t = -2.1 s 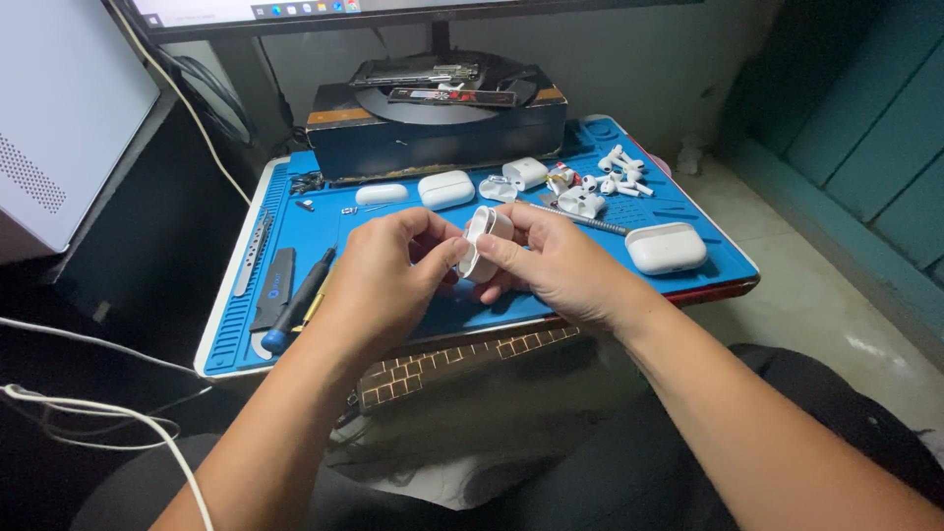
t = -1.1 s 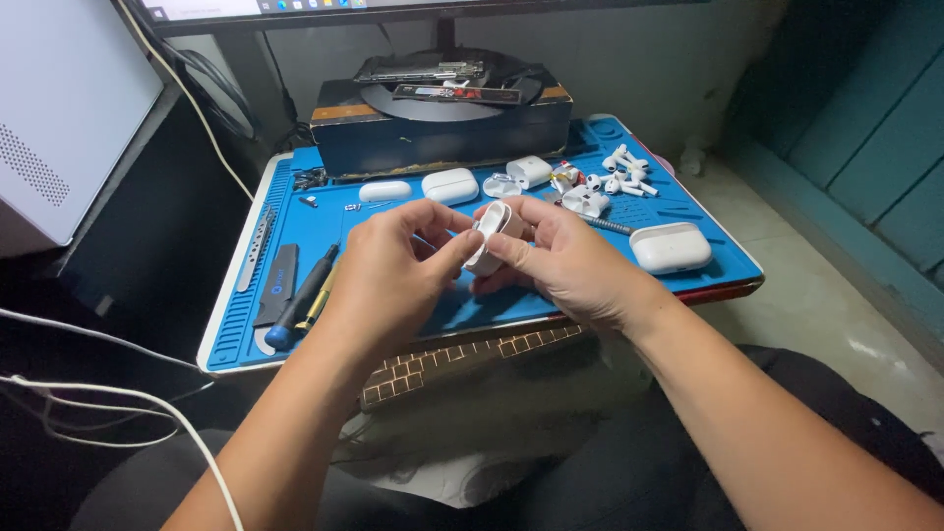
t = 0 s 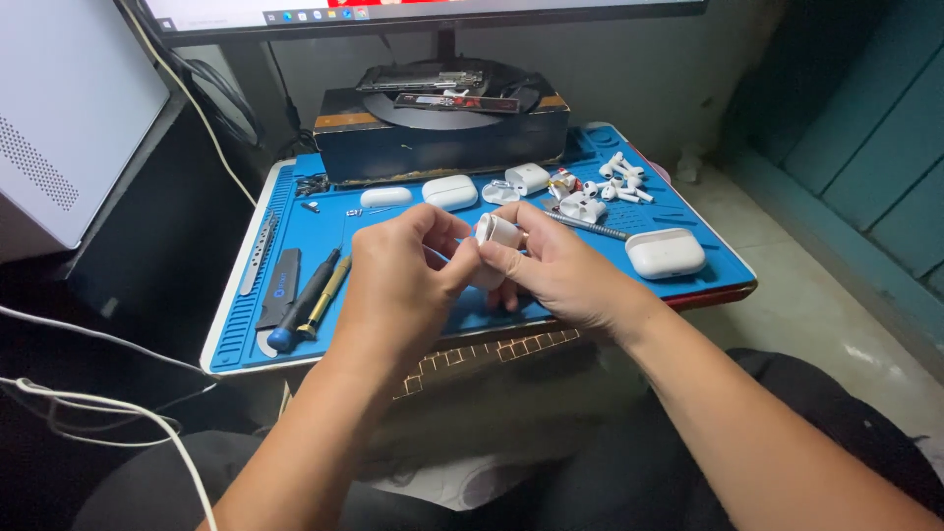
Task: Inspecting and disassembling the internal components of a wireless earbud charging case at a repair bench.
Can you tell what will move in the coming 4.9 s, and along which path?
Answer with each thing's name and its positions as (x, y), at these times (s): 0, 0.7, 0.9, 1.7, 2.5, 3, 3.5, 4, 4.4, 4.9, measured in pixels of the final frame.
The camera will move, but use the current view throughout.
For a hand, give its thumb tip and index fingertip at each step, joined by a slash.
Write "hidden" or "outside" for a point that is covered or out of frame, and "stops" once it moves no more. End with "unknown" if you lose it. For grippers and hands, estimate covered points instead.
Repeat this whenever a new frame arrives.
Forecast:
white earbud case inner insert: (482, 236) (477, 253) (476, 254) (477, 255) (482, 252) (472, 244) (494, 252) stops
small metal hinge piece: hidden hidden hidden hidden hidden hidden (378, 270) (389, 264) (381, 226) (382, 224)
left hand: (470, 242)/(468, 242) (498, 290)/(489, 226) (494, 297)/(490, 235) (485, 292)/(484, 231) (491, 273)/(491, 224) (483, 261)/(494, 223) (366, 258)/(362, 244) (378, 267)/(374, 264) (366, 233)/(364, 230) (274, 227)/(278, 235)
right hand: (480, 246)/(479, 242) (481, 242)/(470, 239) (484, 248)/(475, 243) (482, 248)/(466, 234) (487, 246)/(469, 225) (510, 197)/(470, 223) (505, 229)/(475, 211) (515, 228)/(488, 210) stops

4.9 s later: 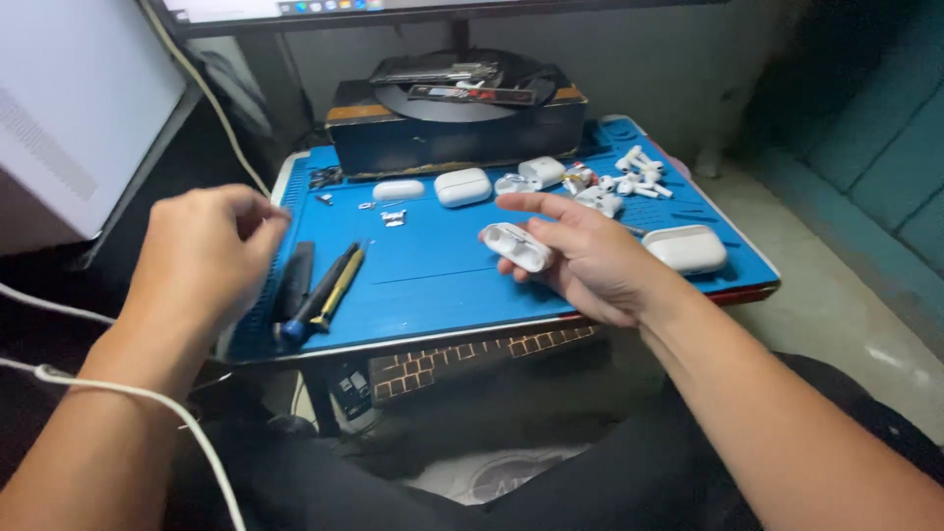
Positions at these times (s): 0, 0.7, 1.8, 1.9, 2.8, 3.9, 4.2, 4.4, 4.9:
white earbud case shell: (518, 246) (521, 234) (516, 239) (518, 238) (512, 242) (510, 239) (500, 240) (499, 238) (492, 246)
white earbud case inner insert: (512, 248) (515, 231) (511, 235) (513, 235) (506, 238) (500, 238) (491, 238) (489, 235) (484, 242)
black iFixit pry tool: (293, 285) (299, 264) (410, 217) (415, 219) (404, 221) (414, 229) (399, 230) (384, 230) (380, 225)
left hand: (286, 221)/(291, 228) (317, 274)/(259, 293) (468, 207)/(424, 209) (467, 208)/(425, 206) (453, 213)/(442, 209) (458, 213)/(430, 207) (450, 213)/(421, 206) (436, 209)/(409, 203) (428, 205)/(401, 199)
right hand: (526, 223)/(497, 201) (507, 262)/(484, 212) (492, 254)/(480, 244) (491, 255)/(481, 244) (490, 260)/(477, 230) (503, 217)/(492, 197) (495, 210)/(484, 198) (500, 197)/(490, 193) (497, 197)/(479, 199)

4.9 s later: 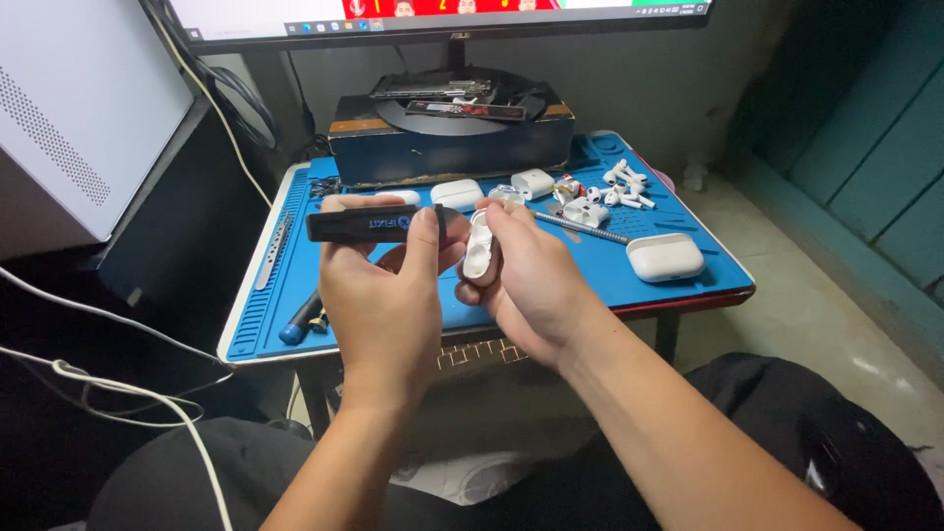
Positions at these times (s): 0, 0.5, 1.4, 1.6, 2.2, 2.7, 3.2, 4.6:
white earbud case shell: (485, 251) (480, 262) (483, 244) (480, 250) (482, 253) (493, 249) (485, 249) (469, 265)
white earbud case inner insert: (478, 246) (474, 260) (478, 243) (476, 248) (485, 247) (493, 246) (483, 246) (463, 261)
black iFixit pry tool: (383, 224) (404, 222) (390, 224) (382, 227) (384, 233) (394, 237) (386, 226) (369, 263)
left hand: (426, 210)/(402, 205) (448, 211)/(418, 209) (434, 209)/(411, 203) (429, 212)/(407, 204) (422, 215)/(418, 222) (421, 211)/(407, 225) (421, 207)/(394, 210) (403, 234)/(380, 240)
right hand: (490, 204)/(474, 207) (486, 216)/(470, 220) (491, 203)/(472, 204) (479, 202)/(468, 211) (488, 219)/(474, 224) (487, 212)/(474, 219) (478, 214)/(459, 221) (470, 225)/(434, 243)

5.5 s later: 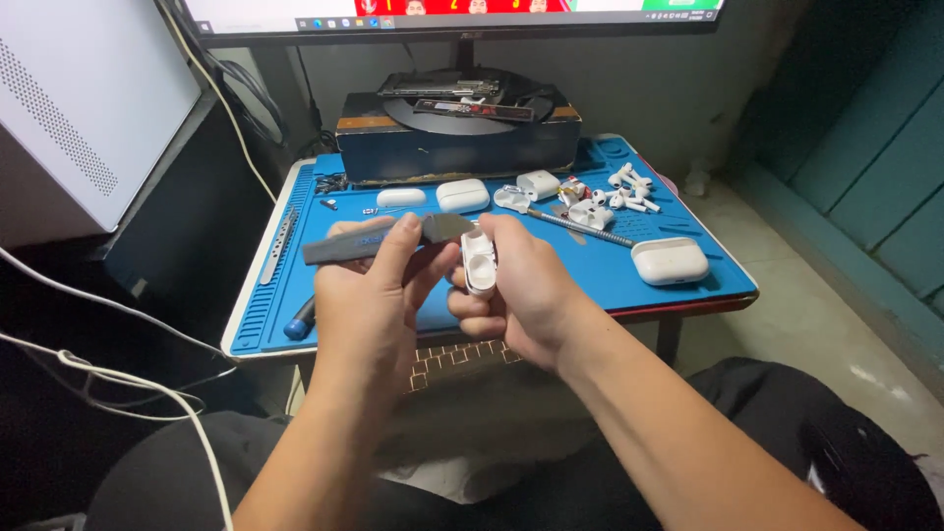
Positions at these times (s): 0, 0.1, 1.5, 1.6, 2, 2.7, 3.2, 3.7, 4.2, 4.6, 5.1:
white earbud case shell: (481, 264) (481, 261) (489, 254) (479, 254) (484, 253) (494, 248) (501, 241) (498, 249) (499, 249) (503, 239) (499, 249)
white earbud case inner insert: (478, 261) (478, 258) (481, 250) (472, 250) (478, 250) (488, 245) (499, 238) (501, 245) (489, 243) (487, 237) (479, 244)
black iFixit pry tool: (383, 239) (376, 233) (385, 232) (391, 230) (420, 245) (389, 233) (399, 233) (399, 241) (371, 232) (364, 215) (429, 241)
left hand: (409, 209)/(394, 218) (410, 207)/(392, 214) (434, 208)/(405, 218) (438, 204)/(409, 221) (461, 224)/(440, 232) (428, 213)/(408, 218) (429, 210)/(430, 203) (426, 216)/(431, 218) (408, 207)/(416, 210) (409, 231)/(425, 257) (474, 262)/(472, 276)
right hand: (480, 225)/(450, 256) (480, 222)/(451, 254) (490, 213)/(474, 253) (486, 215)/(471, 250) (499, 221)/(489, 239) (500, 211)/(480, 245) (504, 212)/(487, 245) (495, 221)/(468, 250) (494, 216)/(486, 240) (499, 235)/(479, 221) (485, 243)/(482, 232)

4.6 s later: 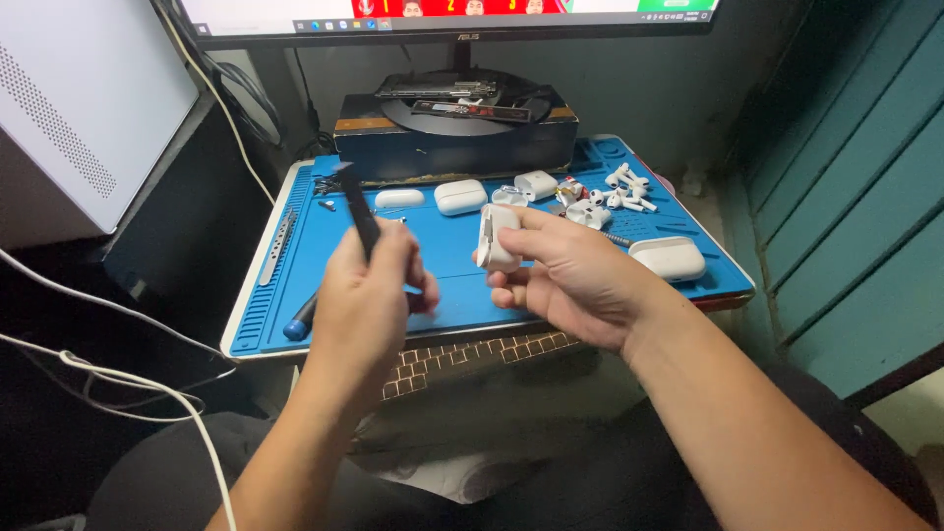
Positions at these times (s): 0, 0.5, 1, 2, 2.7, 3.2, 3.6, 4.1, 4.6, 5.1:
white earbud case shell: (500, 239) (496, 249) (498, 239) (468, 224) (495, 242) (492, 251) stops
white earbud case inner insert: (484, 237) (477, 244) (478, 235) hidden (498, 253) (495, 262) (499, 262) (498, 261) (494, 253) (489, 249)
black iFixit pry tool: (361, 215) (427, 241) (441, 232) (413, 226) (336, 238) (409, 301) (411, 293) (417, 296) (383, 278) (386, 278)
left hand: (407, 232)/(423, 257) (472, 262)/(470, 276) (471, 251)/(469, 265) (457, 220)/(474, 242) (387, 229)/(411, 231) (456, 280)/(451, 264) (465, 278)/(458, 266) (466, 280)/(456, 275) (440, 262)/(421, 262) (445, 262)/(427, 260)
right hand: (496, 235)/(476, 221) (482, 243)/(479, 232) (483, 234)/(481, 220) (482, 199)/(466, 196) (529, 210)/(482, 226) (514, 221)/(481, 232) (516, 223)/(484, 232) (516, 221)/(485, 232) (527, 209)/(483, 243) (520, 203)/(457, 245)

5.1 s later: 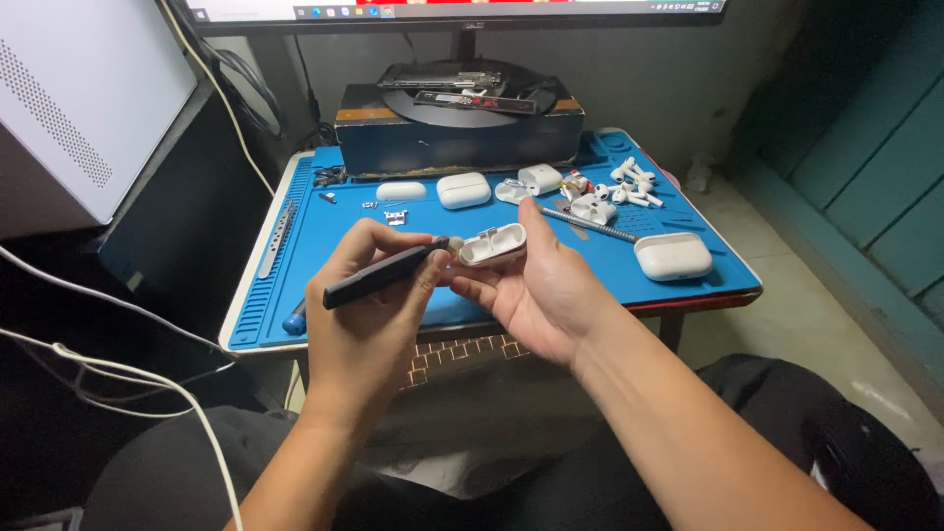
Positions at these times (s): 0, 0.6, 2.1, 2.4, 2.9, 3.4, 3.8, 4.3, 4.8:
white earbud case shell: (493, 248) (498, 253) (484, 245) (476, 237) (501, 218) (483, 249) stops
white earbud case inner insert: (493, 243) (496, 248) (482, 251) (466, 239) (455, 231) (437, 225) (455, 229) (470, 223) (517, 211)
black iFixit pry tool: (389, 271) (397, 254) (284, 292) (284, 292) (284, 292) (284, 292) (284, 292) (284, 292) hidden
left hand: (449, 256)/(431, 254) (454, 252)/(427, 255) (431, 258)/(409, 220) (468, 258)/(460, 230) (461, 249)/(446, 241) (454, 234)/(432, 225) (443, 227)/(444, 221) (403, 202)/(409, 204) (406, 207)/(413, 202)
right hand: (525, 196)/(461, 238) (514, 214)/(477, 249) (485, 215)/(474, 221) (447, 200)/(457, 206) (466, 182)/(483, 211) (455, 218)/(457, 191) (460, 216)/(450, 204) (486, 205)/(476, 196) (539, 195)/(524, 199)

